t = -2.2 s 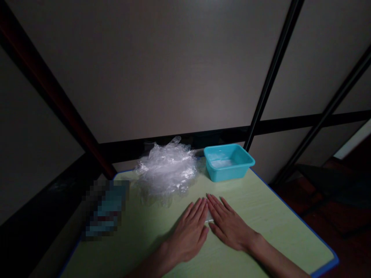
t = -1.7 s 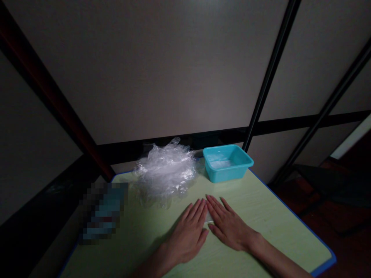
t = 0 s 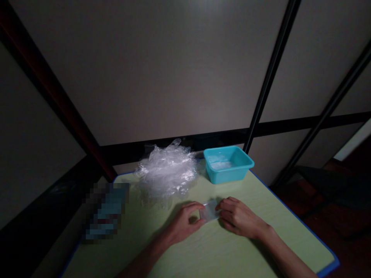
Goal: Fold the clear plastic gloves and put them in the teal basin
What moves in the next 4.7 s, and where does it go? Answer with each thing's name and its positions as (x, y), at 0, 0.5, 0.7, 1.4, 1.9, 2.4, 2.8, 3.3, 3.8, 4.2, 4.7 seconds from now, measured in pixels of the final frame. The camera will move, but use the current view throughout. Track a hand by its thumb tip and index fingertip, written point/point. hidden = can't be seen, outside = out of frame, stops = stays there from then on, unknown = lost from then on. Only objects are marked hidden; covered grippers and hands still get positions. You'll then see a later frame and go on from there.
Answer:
clear plastic glove: (211, 211) (214, 210) (213, 209) (213, 205) (213, 205) (214, 204) (217, 200) (231, 153) (235, 152) (234, 160) (228, 168)
left hand: (201, 222)/(207, 211) (207, 207)/(203, 216) (206, 205)/(203, 214) (209, 211)/(204, 218) (208, 211)/(204, 218) (210, 210)/(205, 217) (208, 205)/(204, 213) (208, 165)/(207, 167) (212, 170)/(209, 170) (214, 178)/(211, 177) (214, 176)/(211, 175)
right hand: (222, 218)/(221, 222) (222, 197)/(222, 197) (219, 204)/(217, 193) (217, 206)/(214, 198) (217, 205)/(215, 197) (218, 204)/(216, 197) (221, 199)/(220, 191) (234, 155)/(234, 149) (238, 151)/(236, 147) (238, 158)/(234, 149) (233, 159)/(227, 157)

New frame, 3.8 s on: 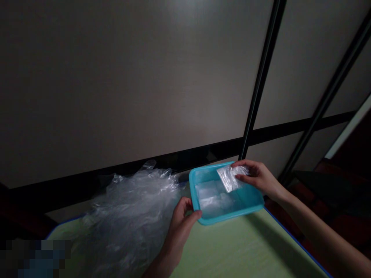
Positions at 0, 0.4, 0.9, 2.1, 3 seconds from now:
clear plastic glove: (231, 178) (231, 191) (223, 199) (215, 201) (213, 199)
teal plastic basin: (226, 194) (229, 205) (224, 201) (222, 198) (222, 198)
left hand: (200, 210)/(197, 209) (204, 228)/(199, 225) (203, 222)/(199, 220) (202, 218)/(198, 217) (203, 219)/(197, 218)
right hand: (235, 176)/(232, 168) (236, 186)/(230, 171) (230, 183)/(221, 181) (224, 217)/(218, 207) (208, 209)/(224, 219)

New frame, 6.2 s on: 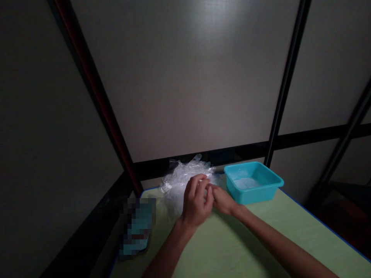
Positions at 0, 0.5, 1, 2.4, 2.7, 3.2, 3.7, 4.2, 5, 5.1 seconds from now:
clear plastic glove: hidden hidden hidden (243, 246) (242, 248) (242, 253) (243, 258) (241, 251) (247, 255) (251, 256)
left hand: (205, 189)/(204, 180) (191, 201)/(190, 191) (190, 198)/(195, 194) (220, 215)/(227, 219) (221, 218)/(228, 220) (228, 230)/(230, 225) (232, 233)/(234, 225) (233, 243)/(235, 223) (219, 218)/(218, 205) (237, 242)/(240, 224)
right hand: (205, 199)/(201, 189) (198, 199)/(195, 188) (200, 194)/(196, 193) (252, 219)/(246, 211) (252, 222)/(248, 217) (246, 237)/(237, 214) (244, 235)/(248, 236) (245, 219)/(248, 215) (261, 245)/(251, 225) (260, 236)/(251, 219)

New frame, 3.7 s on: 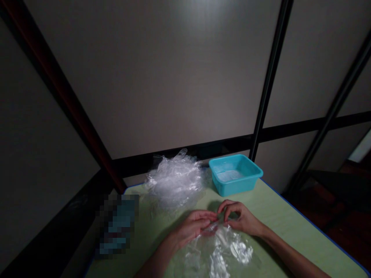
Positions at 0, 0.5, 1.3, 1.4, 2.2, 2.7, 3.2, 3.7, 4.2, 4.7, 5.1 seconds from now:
clear plastic glove: (220, 247) (220, 240) (225, 243) (228, 244) (228, 247) (228, 244) (229, 244) (230, 245) (230, 244) (229, 245) (229, 247)
left hand: (212, 224)/(216, 217) (211, 234)/(216, 215) (201, 211)/(201, 198) (216, 233)/(220, 215) outside/(255, 270) outside/(246, 252) (222, 275)/(225, 232) (234, 246)/(226, 216) (233, 237)/(226, 212) (238, 240)/(229, 212) (223, 243)/(218, 216)
right hand: (223, 226)/(227, 226) (226, 210)/(229, 205) (238, 233)/(231, 215) (238, 225)/(232, 210) (219, 270)/(200, 244) (227, 209)/(220, 206) (234, 207)/(224, 201) (225, 215)/(216, 205) (230, 211)/(219, 201) (225, 220)/(218, 202) (225, 227)/(219, 204)

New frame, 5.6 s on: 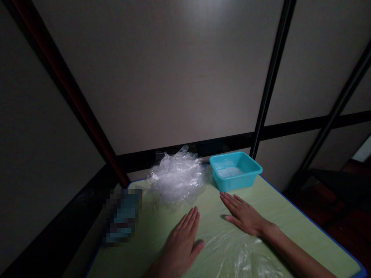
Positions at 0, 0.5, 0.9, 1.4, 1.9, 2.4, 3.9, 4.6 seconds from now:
left hand: (199, 243)/(202, 215) (202, 242)/(201, 215) (201, 242)/(201, 215) (203, 240)/(203, 212) (245, 241)/(237, 212) (203, 246)/(207, 219) (211, 246)/(207, 213) (236, 262)/(236, 225)
right hand: (226, 219)/(220, 198) (237, 229)/(229, 203) (244, 231)/(238, 206) (245, 228)/(238, 205) unknown

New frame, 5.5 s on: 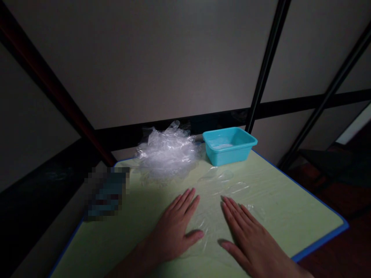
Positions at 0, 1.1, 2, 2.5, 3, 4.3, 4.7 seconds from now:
left hand: (197, 233)/(200, 198) (236, 231)/(228, 198) (192, 241)/(194, 203) (191, 229)/(198, 230) (195, 230)/(200, 229) (248, 248)/(231, 211) (233, 255)/(223, 219)
right hand: (224, 243)/(221, 205) (230, 247)/(226, 207) (231, 248)/(228, 208) outside/(237, 250) (244, 229)/(236, 233) (239, 229)/(223, 204) (239, 229)/(224, 203)

